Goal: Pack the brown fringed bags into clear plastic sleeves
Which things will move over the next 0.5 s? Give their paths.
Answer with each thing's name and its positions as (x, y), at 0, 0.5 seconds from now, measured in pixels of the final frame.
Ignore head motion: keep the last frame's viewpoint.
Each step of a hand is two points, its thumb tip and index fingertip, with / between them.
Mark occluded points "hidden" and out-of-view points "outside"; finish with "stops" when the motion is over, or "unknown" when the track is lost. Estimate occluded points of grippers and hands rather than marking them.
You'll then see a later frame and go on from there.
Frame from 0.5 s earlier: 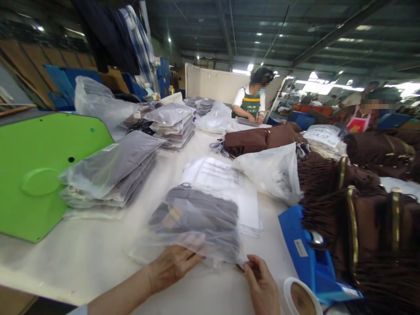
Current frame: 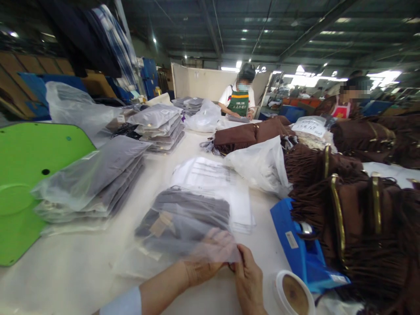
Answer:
left hand: (229, 259)/(236, 247) (231, 256)/(238, 257)

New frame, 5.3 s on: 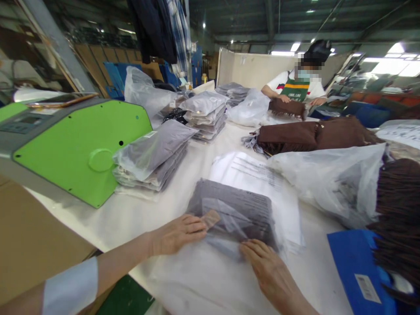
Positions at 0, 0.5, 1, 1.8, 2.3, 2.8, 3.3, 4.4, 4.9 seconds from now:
clear plastic sleeve: (223, 234) (226, 234) (233, 217) (231, 215) (228, 215) (229, 216) stops
left hand: (191, 237)/(206, 235) (174, 244)/(192, 239) (194, 202)/(186, 214) (216, 220)/(230, 219) (230, 215)/(244, 218) (234, 216)/(243, 218) (229, 211)/(248, 212) (228, 209)/(247, 217) (227, 207)/(247, 215)
right hand: (260, 262)/(242, 251) (285, 296)/(266, 262) (285, 257)/(273, 243) (276, 230)/(272, 244) (281, 235)/(275, 244) (279, 235)/(275, 244) (264, 235)/(255, 224) outside outside

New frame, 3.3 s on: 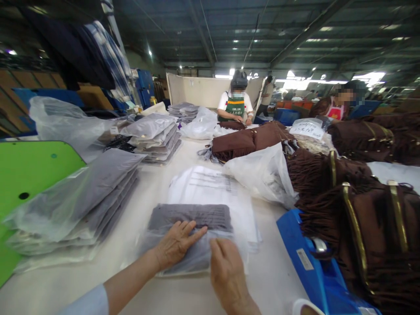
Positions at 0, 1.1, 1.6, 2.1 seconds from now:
piece of clear tape: hidden hidden outside (238, 256)
right hand: (219, 249)/(211, 241) (349, 281)/(347, 294) outside (238, 266)/(242, 274)

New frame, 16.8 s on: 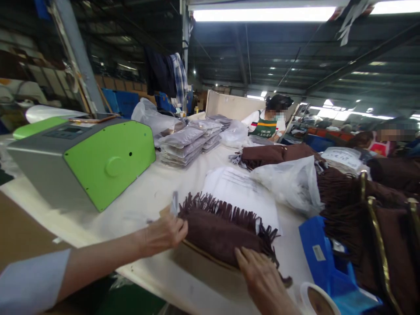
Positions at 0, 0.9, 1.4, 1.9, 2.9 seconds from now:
brown fringed bag: (220, 236) (218, 260) (217, 257) (218, 259) (201, 242)
left hand: (178, 227)/(188, 224) (203, 277)/(231, 264) (202, 273)/(232, 267) (206, 281)/(231, 270) (164, 218)/(172, 214)

